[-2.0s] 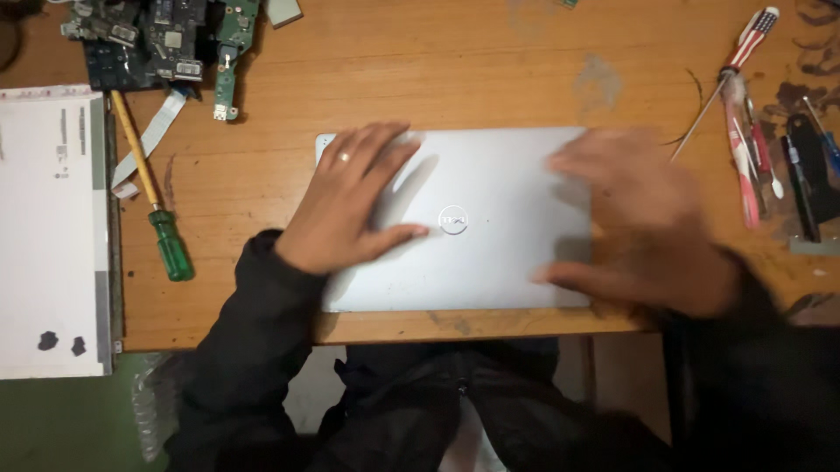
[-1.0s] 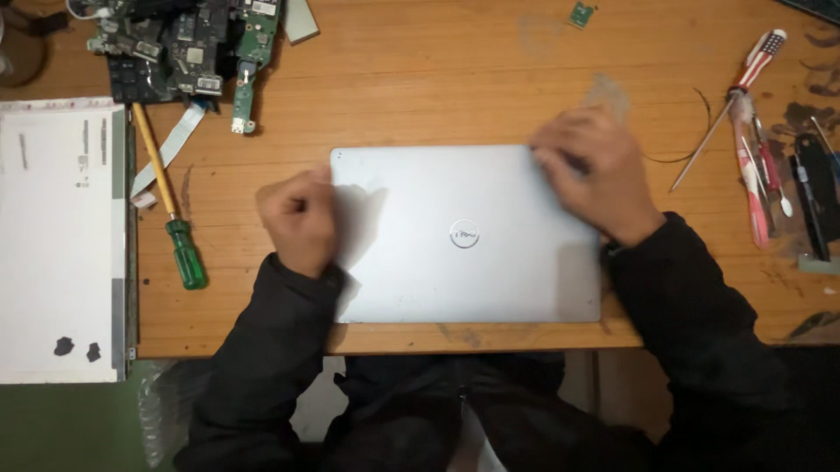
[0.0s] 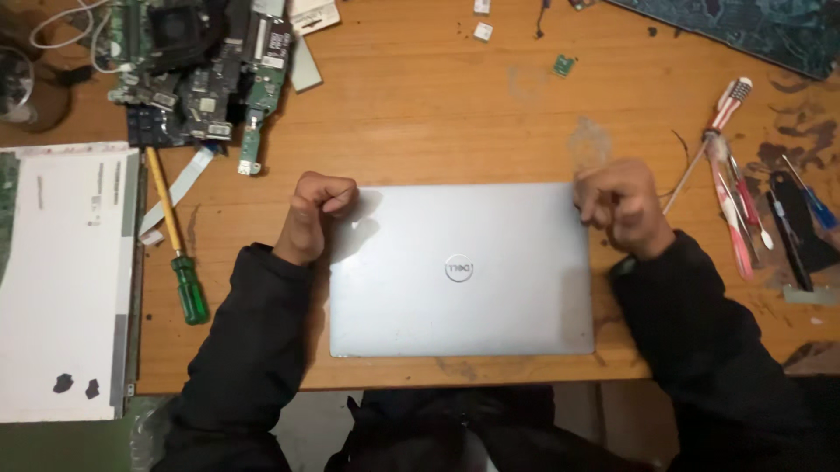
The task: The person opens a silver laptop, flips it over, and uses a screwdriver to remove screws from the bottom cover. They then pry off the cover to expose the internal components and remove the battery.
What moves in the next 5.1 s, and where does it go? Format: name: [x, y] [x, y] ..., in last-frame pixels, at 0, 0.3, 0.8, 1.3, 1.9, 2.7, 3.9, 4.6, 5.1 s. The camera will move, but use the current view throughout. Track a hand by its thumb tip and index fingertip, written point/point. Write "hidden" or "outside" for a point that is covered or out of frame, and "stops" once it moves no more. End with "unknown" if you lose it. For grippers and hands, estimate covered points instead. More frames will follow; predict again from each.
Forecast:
silver Dell laptop: [459, 267] [459, 267] [459, 267] [459, 267] [459, 267] [459, 267] [468, 274] [480, 279] [488, 280]
left hand: [292, 203]/[317, 207] [367, 206]/[340, 214] [410, 220]/[372, 227] [406, 218]/[372, 226] [408, 214]/[371, 226] [413, 224]/[367, 229] [408, 299]/[389, 270] [404, 339]/[332, 272] [407, 345]/[306, 275]
right hand: [623, 210]/[594, 217] [558, 217]/[582, 212] [491, 364]/[447, 294] [458, 366]/[430, 311] [517, 394]/[508, 310] [442, 342]/[463, 261] [479, 359]/[460, 294] [481, 355]/[469, 333] [502, 357]/[496, 348]

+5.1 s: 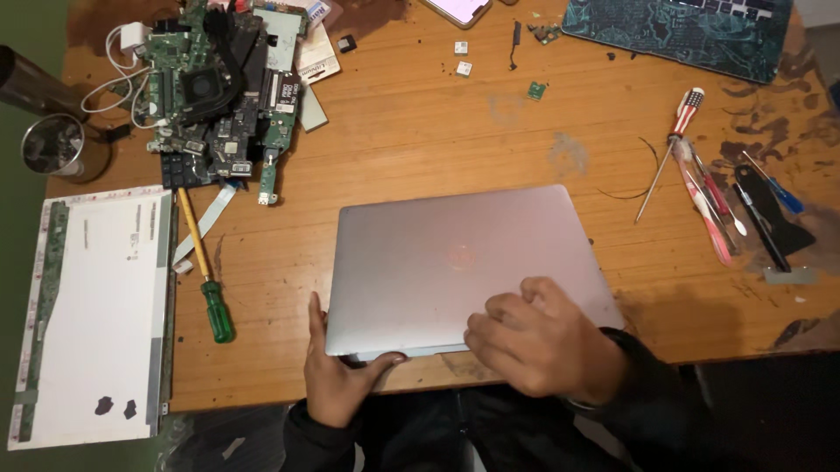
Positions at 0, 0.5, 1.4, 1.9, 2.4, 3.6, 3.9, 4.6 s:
silver Dell laptop: [462, 266] [450, 239] [450, 202] [455, 198] [448, 193] stops
left hand: [402, 357]/[308, 296] [401, 356]/[325, 292] [397, 353]/[330, 286] [314, 189]/[315, 180] [331, 163]/[329, 186] [332, 161]/[326, 183] [332, 164]/[323, 187] [333, 162]/[330, 182]
right hand: [484, 343]/[478, 334] [503, 160]/[547, 123] [577, 125]/[578, 127] [579, 124]/[579, 143] [574, 125]/[568, 158] [575, 122]/[568, 153] [576, 126]/[571, 161] [577, 122]/[570, 161]

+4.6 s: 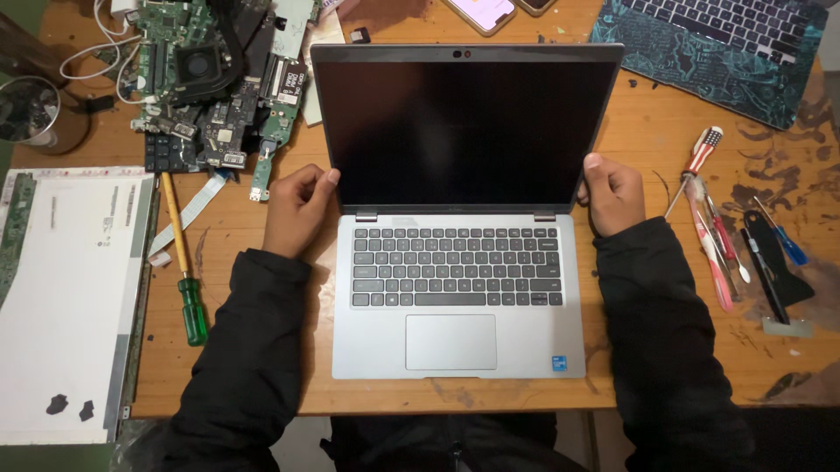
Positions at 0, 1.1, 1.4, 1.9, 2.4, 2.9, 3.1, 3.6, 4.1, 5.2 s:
right hand: [593, 156]/[582, 194] [579, 165]/[588, 206] [577, 163]/[581, 205] [582, 157]/[586, 196] [582, 157]/[585, 197] [583, 157]/[585, 197] [586, 157]/[587, 196] [582, 158]/[586, 206] [581, 158]/[587, 204] [570, 165]/[580, 180]

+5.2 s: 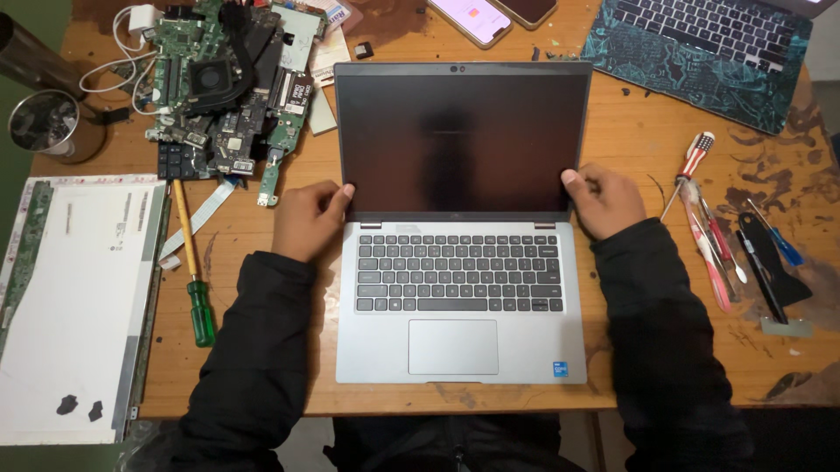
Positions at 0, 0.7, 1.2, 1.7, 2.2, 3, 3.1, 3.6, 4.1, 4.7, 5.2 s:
silver Dell laptop: [459, 223] [457, 222] [459, 223] [457, 225] [456, 261] [456, 265] [456, 267] [458, 266] [455, 272] stops
left hand: [349, 187]/[342, 203] [352, 215]/[342, 168] [351, 213]/[338, 177] [347, 200]/[320, 175] [350, 206]/[339, 198] [312, 218]/[345, 190] [268, 198]/[339, 203] [337, 227]/[338, 224] [346, 258]/[312, 226] [353, 265]/[313, 252] [361, 246]/[321, 262]
right hand: [566, 174]/[576, 188] [555, 213]/[567, 183] [555, 216]/[576, 194] [555, 205]/[590, 191] [561, 200]/[567, 193] [580, 202]/[571, 183] [662, 209]/[585, 204] [582, 239]/[584, 229] [562, 267]/[574, 233] [548, 242]/[597, 247] [534, 214]/[581, 254]

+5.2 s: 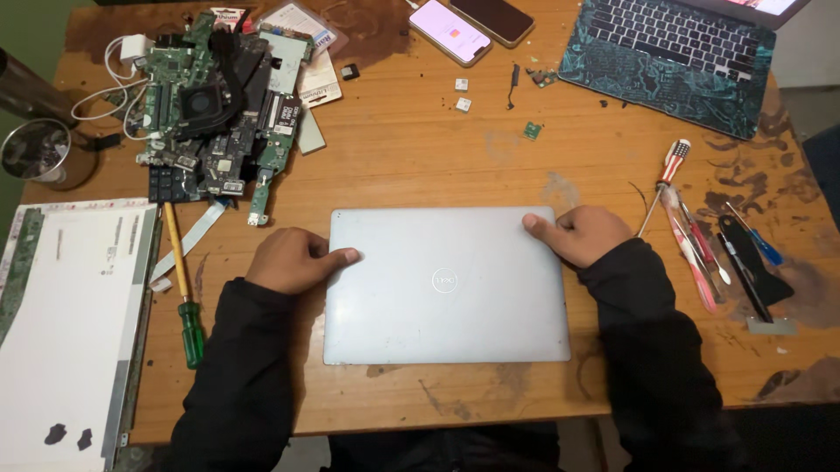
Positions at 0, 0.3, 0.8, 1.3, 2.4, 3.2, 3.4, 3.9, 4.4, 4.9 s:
silver Dell laptop: [446, 282] [448, 278] [434, 277] [436, 275] [424, 291] [574, 266] [521, 255] [444, 277] [444, 282] [441, 291]
left hand: [357, 257]/[318, 275] [348, 241]/[339, 263] [299, 240]/[331, 231] [278, 239]/[316, 226] [490, 350]/[463, 253] [426, 268]/[393, 222] [349, 231]/[330, 196] [320, 232]/[315, 200] [328, 231]/[322, 212] [342, 233]/[332, 218]
right hand: [524, 221]/[572, 258] [534, 213]/[576, 244] [562, 212]/[573, 230] [547, 206]/[566, 219] [541, 339]/[524, 219] [580, 237]/[511, 218] [596, 217]/[531, 201] [552, 203]/[547, 188] [537, 205]/[538, 197] [522, 216]/[526, 211]

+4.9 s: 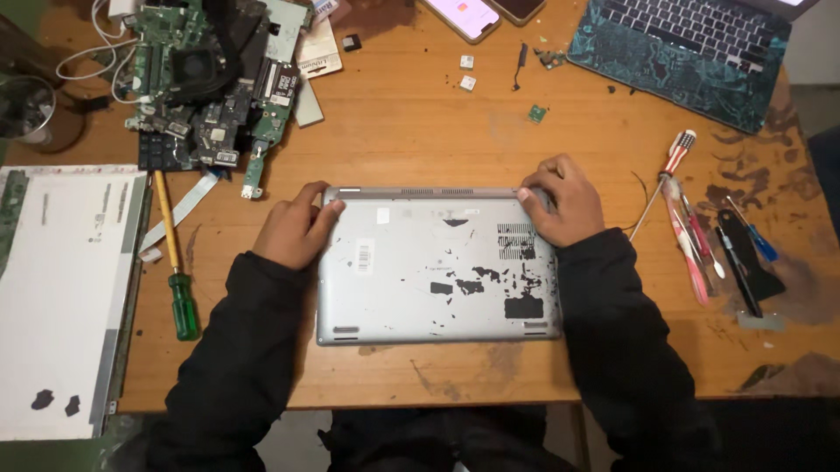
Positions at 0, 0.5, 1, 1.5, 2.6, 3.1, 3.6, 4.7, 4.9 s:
screwdriver with American flag handle: [664, 177] [664, 177] [672, 174] [663, 157] [599, 113] [612, 119] [628, 116] [600, 126] [595, 118]
right hand: [523, 194]/[527, 188] [623, 118]/[647, 112] [635, 201]/[674, 222] [668, 175]/[661, 199] [552, 152]/[556, 151] [561, 154]/[565, 153] [569, 152]/[570, 149] [566, 168]/[560, 160] [565, 164]/[567, 145]

